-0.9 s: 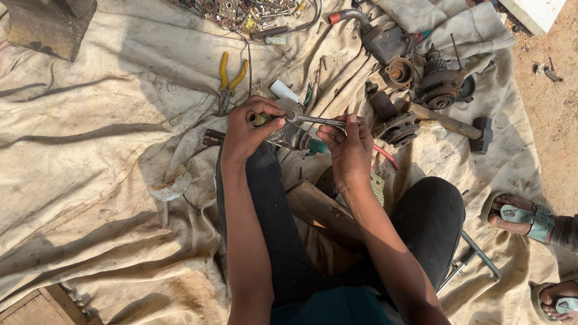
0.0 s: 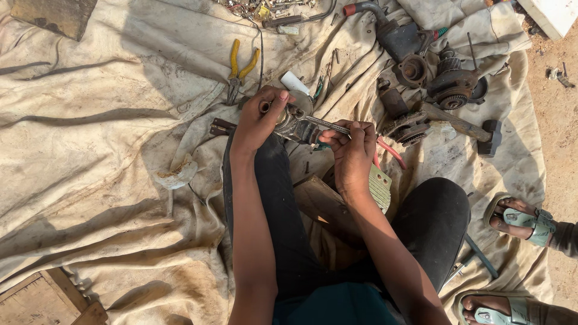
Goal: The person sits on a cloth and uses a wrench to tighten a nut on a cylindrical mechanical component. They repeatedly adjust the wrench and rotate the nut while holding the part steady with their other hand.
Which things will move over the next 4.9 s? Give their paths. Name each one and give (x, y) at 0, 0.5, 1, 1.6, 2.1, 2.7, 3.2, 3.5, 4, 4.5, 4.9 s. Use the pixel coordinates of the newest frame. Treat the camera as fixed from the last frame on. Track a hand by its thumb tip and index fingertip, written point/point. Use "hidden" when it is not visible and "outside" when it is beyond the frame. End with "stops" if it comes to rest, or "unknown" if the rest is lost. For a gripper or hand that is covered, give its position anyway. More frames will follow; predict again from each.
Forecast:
silver combination wrench: (329, 125) (325, 125) (319, 132) (312, 89) (292, 75) (318, 134) (310, 136) (310, 136) (313, 138) (312, 137) (327, 118)
olive cylindrical flanged fitting: (274, 110) (273, 112) (273, 113) (281, 120) (277, 119) (268, 114) (268, 111) (268, 111) (269, 112) stops
left hand: (288, 92)/(293, 100) (290, 93)/(292, 98) (290, 94)/(293, 99) (297, 108)/(281, 86) (294, 103)/(260, 69) (283, 94)/(289, 92) (286, 93)/(292, 94) (286, 93)/(290, 93) (286, 94)/(291, 95) (287, 95)/(292, 96) (288, 99)/(291, 107)
right hand: (357, 121)/(352, 123) (353, 117)/(348, 120) (333, 134)/(335, 135) (313, 24)/(307, 55) (275, 2)/(275, 36) (332, 139)/(337, 138) (320, 144)/(324, 140) (320, 144)/(324, 142) (323, 146)/(326, 142) (320, 146)/(326, 144) (345, 111)/(357, 108)

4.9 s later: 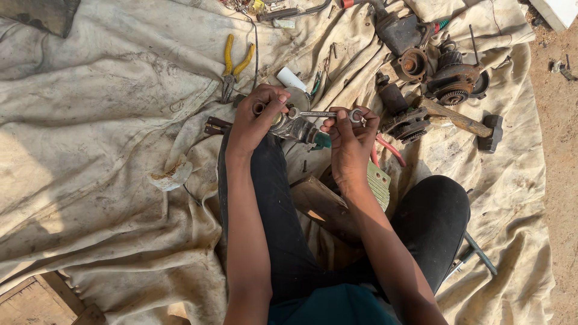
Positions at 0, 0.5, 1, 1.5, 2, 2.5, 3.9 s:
silver combination wrench: (324, 115) (320, 95) (315, 70) (388, 186) (378, 186) (375, 187) (388, 182)
olive cylindrical flanged fitting: (266, 113) (275, 119) (266, 113) (256, 109) (246, 105) (238, 103) (363, 160)
left hand: (285, 96)/(288, 103) (250, 102)/(210, 67) (278, 98)/(272, 92) (269, 113)/(265, 104) (271, 130)/(246, 69) (261, 129)/(242, 90) (368, 175)/(366, 143)
right hand: (343, 107)/(355, 104) (223, 111)/(215, 102) (323, 38)/(313, 47) (407, 164)/(398, 162) (392, 165)/(386, 164) (387, 165)/(382, 166) (383, 170)/(382, 155)

